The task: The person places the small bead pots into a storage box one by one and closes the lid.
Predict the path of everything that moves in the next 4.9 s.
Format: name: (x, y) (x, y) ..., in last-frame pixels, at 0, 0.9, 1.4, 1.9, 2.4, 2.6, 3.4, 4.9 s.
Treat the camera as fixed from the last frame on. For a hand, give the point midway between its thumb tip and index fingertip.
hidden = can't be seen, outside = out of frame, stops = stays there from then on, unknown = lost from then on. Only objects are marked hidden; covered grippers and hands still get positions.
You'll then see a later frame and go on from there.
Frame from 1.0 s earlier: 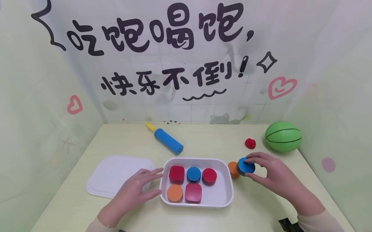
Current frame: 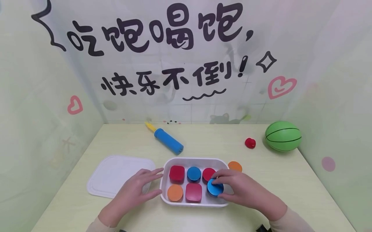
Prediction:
round blue bead pot: (215, 188) (210, 195) stops
round orange bead pot: (235, 168) (235, 168) (235, 168) (235, 170) (235, 169) (235, 170) (237, 170) (223, 177)
right hand: (216, 194) (210, 201) (217, 189) (234, 173) (237, 171) (236, 172) (238, 172) (221, 184)

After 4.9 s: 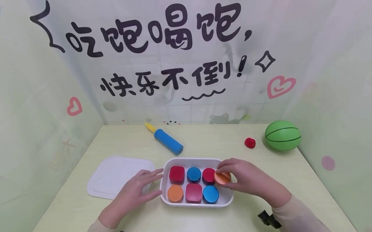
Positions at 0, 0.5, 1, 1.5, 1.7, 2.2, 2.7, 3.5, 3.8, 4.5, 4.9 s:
round orange bead pot: (223, 177) (221, 181) (221, 183) stops
right hand: (221, 184) (220, 187) (219, 188) (219, 189) (220, 188) (230, 179) stops

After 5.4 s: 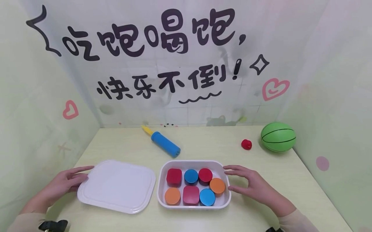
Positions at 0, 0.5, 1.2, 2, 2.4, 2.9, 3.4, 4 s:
white plastic box lid: (117, 186) (114, 169) (133, 150) (182, 168) (189, 174) (192, 176) (196, 167) (195, 170)
left hand: (89, 174) (81, 165) (97, 152) (144, 159) (151, 166) (152, 167) stops

